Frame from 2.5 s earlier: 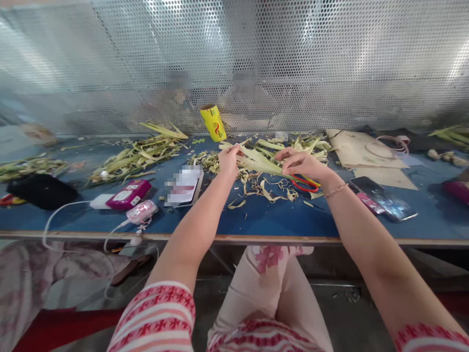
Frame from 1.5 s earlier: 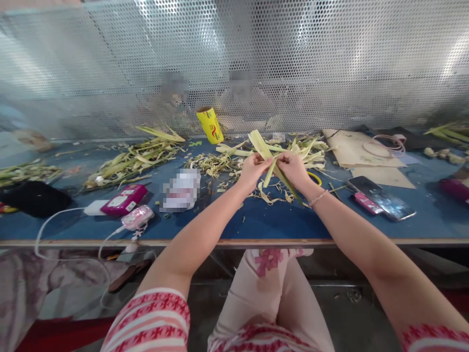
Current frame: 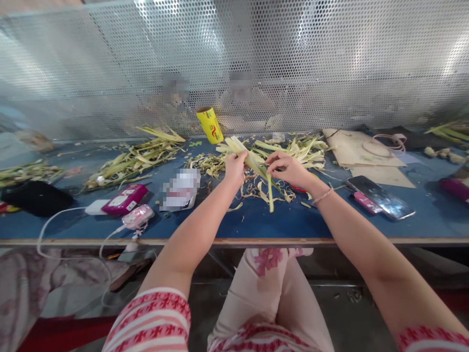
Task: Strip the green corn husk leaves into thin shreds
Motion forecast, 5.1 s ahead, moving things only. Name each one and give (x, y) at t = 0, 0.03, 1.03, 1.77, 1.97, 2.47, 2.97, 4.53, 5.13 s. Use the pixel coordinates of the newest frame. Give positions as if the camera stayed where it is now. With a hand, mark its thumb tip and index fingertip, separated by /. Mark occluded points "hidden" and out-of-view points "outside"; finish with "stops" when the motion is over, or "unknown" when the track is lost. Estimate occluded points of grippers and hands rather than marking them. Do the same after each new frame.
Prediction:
pale green corn husk leaf: (254, 161) (253, 161) (271, 175) (273, 172) (268, 165) (270, 173) (274, 171) (272, 161) (264, 160)
left hand: (248, 151)/(246, 154) (246, 150)/(245, 154) (276, 172)/(269, 161) (266, 160)/(265, 163) (258, 156)/(256, 158) (270, 160)/(267, 164) (269, 158)/(267, 164) (271, 163)/(271, 163) (268, 159)/(265, 161)
right hand: (268, 174)/(267, 175) (268, 174)/(268, 176) (269, 162)/(275, 166) (278, 154)/(282, 157) (284, 146)/(284, 147) unknown

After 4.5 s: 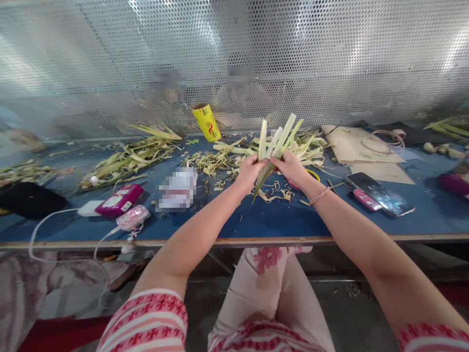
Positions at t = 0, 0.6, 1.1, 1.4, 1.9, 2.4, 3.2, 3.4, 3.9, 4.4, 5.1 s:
pale green corn husk leaf: (270, 158) (262, 158) (263, 163) (261, 162) (266, 164) (265, 165) (265, 164) (267, 164) (269, 163) (268, 160) (273, 163)
right hand: (266, 157)/(270, 161) (264, 160)/(267, 160) (264, 160)/(270, 166) (266, 168)/(268, 165) (270, 159)/(275, 165) (268, 163)/(274, 168) (268, 161)/(273, 166) (266, 157)/(272, 168) stops

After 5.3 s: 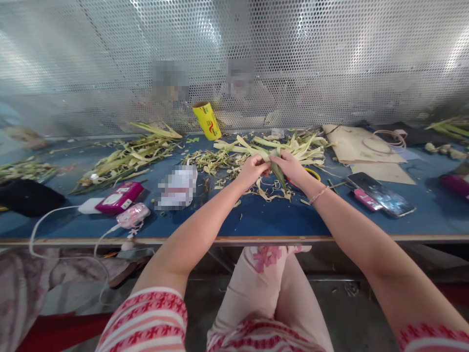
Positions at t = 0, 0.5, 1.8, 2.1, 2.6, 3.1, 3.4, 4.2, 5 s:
pale green corn husk leaf: (274, 162) (274, 158) (269, 159) (269, 157) (264, 154) (262, 154) (264, 153) (265, 154) (270, 156)
left hand: (270, 163)/(269, 166) (270, 157)/(268, 165) (265, 156)/(264, 161) (264, 159)/(264, 163) (262, 156)/(262, 159) (261, 157)/(262, 160) (264, 157)/(263, 159) stops

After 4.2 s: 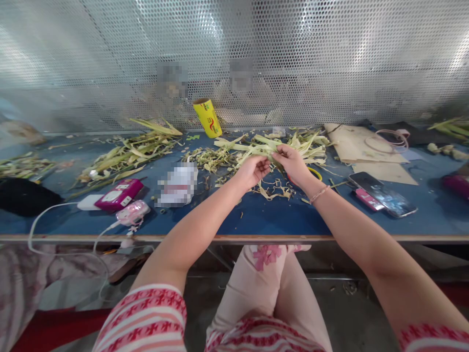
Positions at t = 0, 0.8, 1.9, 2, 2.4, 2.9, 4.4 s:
pale green corn husk leaf: (267, 152) (272, 154) (271, 161) (271, 162) (269, 161) (268, 159) (271, 163)

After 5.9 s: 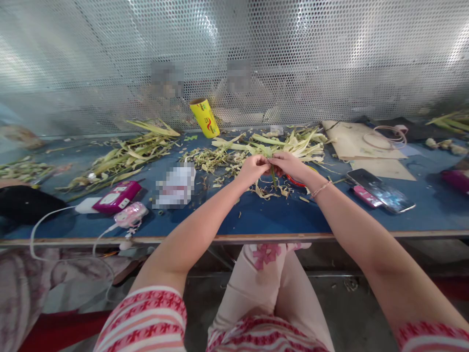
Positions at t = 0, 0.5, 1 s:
left hand: (270, 165)/(268, 167) (267, 158)/(266, 157) (270, 157)/(267, 157)

